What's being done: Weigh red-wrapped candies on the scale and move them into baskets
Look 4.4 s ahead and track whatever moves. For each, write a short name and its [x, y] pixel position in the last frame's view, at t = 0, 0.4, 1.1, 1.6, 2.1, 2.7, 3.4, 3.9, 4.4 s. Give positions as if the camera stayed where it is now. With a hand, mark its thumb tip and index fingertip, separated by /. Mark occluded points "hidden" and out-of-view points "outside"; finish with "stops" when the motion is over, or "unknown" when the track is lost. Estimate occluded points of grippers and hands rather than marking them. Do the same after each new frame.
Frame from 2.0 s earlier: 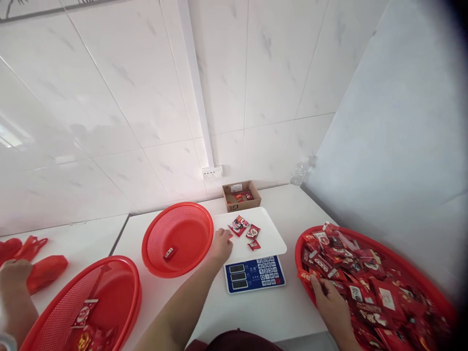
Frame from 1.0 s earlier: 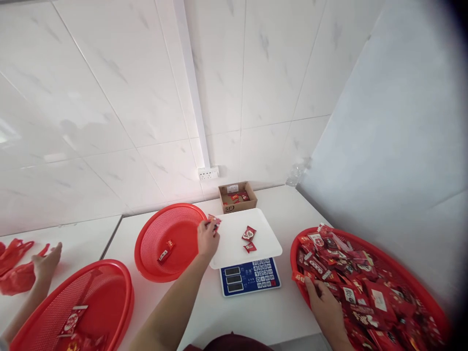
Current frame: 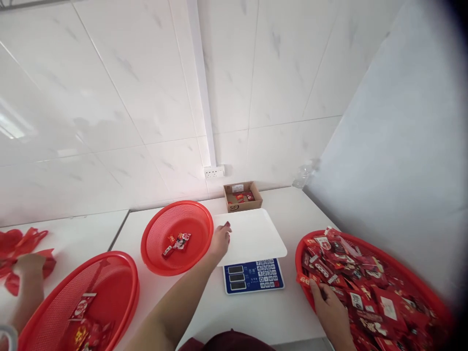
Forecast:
pair of small red candies: [226, 228] [186, 216] stops
orange-red wrapped candy: [303, 280] [303, 280] [271, 284] [254, 247] [246, 232] stops
dark red candy with white label: hidden hidden hidden hidden hidden hidden hidden [302, 306] [234, 248]
left hand: [224, 234]/[232, 232] [203, 258]/[202, 248] [273, 288]/[272, 287] [250, 249]/[246, 241] [246, 275]/[245, 274] [251, 285]/[250, 283] [252, 291]/[250, 289] [299, 294]/[296, 295] [233, 246]/[230, 239]
right hand: [310, 280]/[312, 290] [310, 281]/[312, 288] [272, 280]/[274, 295] [328, 292]/[321, 296] [394, 325]/[404, 305] [335, 296]/[339, 277] [376, 282]/[374, 279] [306, 273]/[309, 271] [323, 290]/[326, 288]

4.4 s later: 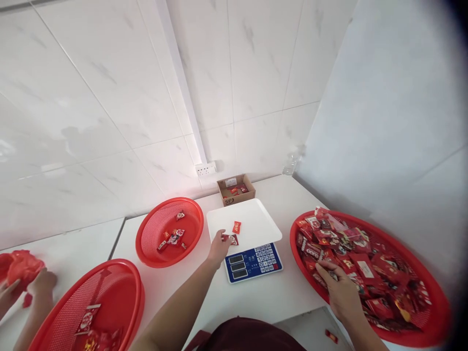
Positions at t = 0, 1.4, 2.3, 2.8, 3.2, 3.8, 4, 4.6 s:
dark red candy with white label: [231, 239] [227, 230] [229, 229] [231, 227] stops
dark red candy with white label: [322, 259] [262, 284] [243, 229] stops
red candy with white label: hidden hidden [321, 274] [319, 275] [288, 282] [267, 304] [270, 309] [251, 283]
left hand: [230, 237]/[228, 231] [267, 277]/[261, 280] [236, 234]/[233, 225] [240, 235]/[239, 219] [268, 287]/[267, 274] [266, 289]/[259, 299] [266, 288]/[260, 304] [248, 270]/[247, 274]
right hand: [316, 265]/[320, 263] [267, 279]/[265, 284] [309, 268]/[309, 270] [308, 267]/[308, 269] [285, 280]/[280, 258] [263, 298]/[273, 317] [267, 300]/[272, 320] [336, 264]/[337, 264]

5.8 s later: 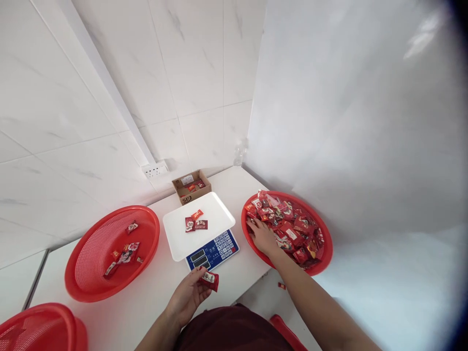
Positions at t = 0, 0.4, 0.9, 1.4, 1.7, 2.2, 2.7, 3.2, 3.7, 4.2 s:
red plastic mesh basket: [113, 253] [113, 253] [113, 253] [113, 253] [113, 253] [113, 253] [113, 253] [115, 251] [125, 268] outside
red candy with white label: [209, 281] [207, 280] [211, 282] [205, 284] [207, 284] [193, 285] [185, 256] [198, 234] stops
red packet with black-white print: hidden hidden hidden [270, 222] [241, 226] [207, 218] stops
left hand: [206, 267]/[203, 270] [205, 268]/[202, 271] [208, 269]/[204, 272] [201, 271]/[198, 275] [202, 272]/[199, 276] [187, 276]/[188, 279] [182, 250]/[181, 252] [164, 240]/[156, 232] [108, 304]/[97, 292] unknown
right hand: [253, 233]/[248, 223] [267, 226]/[263, 224] [255, 222]/[255, 214] [268, 220]/[267, 220] [246, 225]/[245, 229] [231, 232]/[229, 226] [250, 248]/[250, 239] stops

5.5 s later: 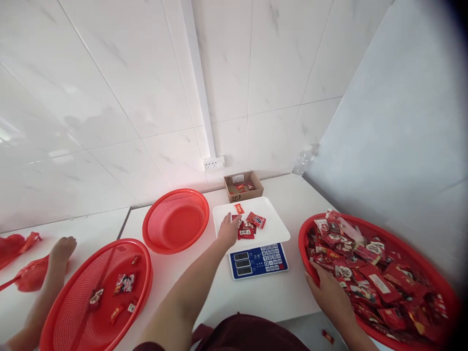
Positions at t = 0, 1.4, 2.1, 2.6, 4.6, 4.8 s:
orange-red wrapped candy: [239, 209] [239, 209] [239, 209] [239, 209] [202, 219] hidden
dark red candy with white label: [235, 220] [192, 217] [192, 216] hidden hidden hidden
dark red candy with white label: [249, 227] [204, 216] [197, 222] hidden hidden hidden
red candy with white label: [246, 233] [251, 226] [249, 233] [248, 228] [201, 223] [198, 225]
red packet with black-white print: [256, 220] [256, 219] [242, 226] [188, 220] [179, 218] [179, 218]
left hand: [236, 225]/[239, 217] [208, 219]/[207, 214] [246, 221]/[244, 223] [205, 215]/[203, 213] [208, 219]/[204, 215] [251, 242]/[249, 239]
right hand: [308, 272]/[308, 263] [262, 229]/[260, 220] [251, 234]/[247, 223] [252, 231]/[247, 225] [314, 259]/[308, 249] [323, 268]/[318, 254]

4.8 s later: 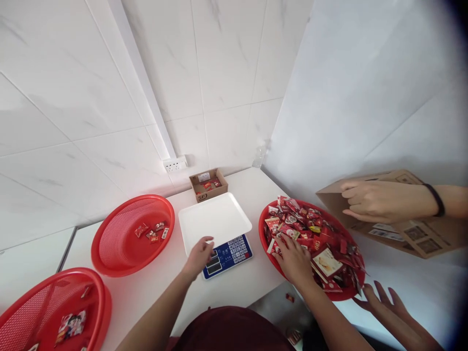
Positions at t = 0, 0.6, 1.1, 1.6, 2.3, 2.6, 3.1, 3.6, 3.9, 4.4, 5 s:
red and white candy packet: hidden [260, 239] [223, 226] [220, 212] stops
orange-red wrapped candy: hidden [249, 243] [204, 252] [187, 277] [209, 281] [209, 281] [203, 290] [178, 298] [187, 291] [217, 232] [225, 223]
dark red packet with cream back: hidden hidden hidden hidden hidden [322, 240] [249, 238] [205, 232] [204, 232] [204, 226] [201, 223]
left hand: [216, 242]/[215, 239] [260, 247]/[259, 244] [206, 246]/[206, 250] [188, 272]/[188, 275] [210, 272]/[208, 278] [210, 273]/[207, 278] [204, 281]/[202, 287] [181, 288]/[180, 294] [190, 287]/[189, 286] [219, 237]/[215, 227] [200, 224]/[202, 221]
right hand: [277, 251]/[274, 239] [258, 241]/[258, 231] [223, 227]/[225, 217] [294, 243]/[291, 233] [306, 252]/[300, 239] [322, 250]/[313, 232] [252, 225]/[250, 219] [214, 231]/[214, 222] [197, 269]/[195, 268] [259, 268]/[256, 263] [266, 253]/[262, 248]

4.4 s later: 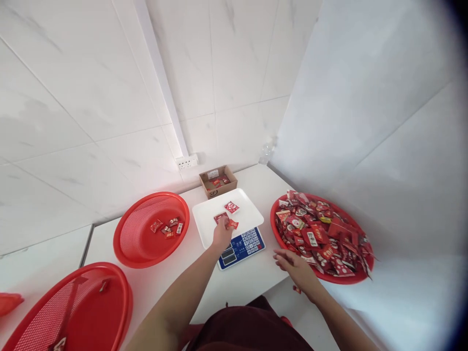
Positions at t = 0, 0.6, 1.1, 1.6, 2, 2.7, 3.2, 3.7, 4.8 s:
orange-red wrapped candy: [233, 224] [239, 217] stops
handful of red and orange candies: hidden hidden hidden hidden hidden [290, 230] [295, 228] [272, 226] [230, 223]
left hand: [236, 229]/[231, 220] [217, 217]/[218, 214] [221, 223]/[220, 222] [219, 237]/[207, 232] [222, 246]/[220, 246] [224, 251]/[222, 251] [225, 254]/[223, 254] [218, 257]/[216, 258] [163, 245]/[143, 242]
right hand: [277, 256]/[273, 252] [282, 242]/[277, 238] [260, 240]/[256, 237] [329, 229]/[329, 222] [306, 236]/[308, 224] [288, 233]/[293, 228] [290, 225]/[291, 225] unknown

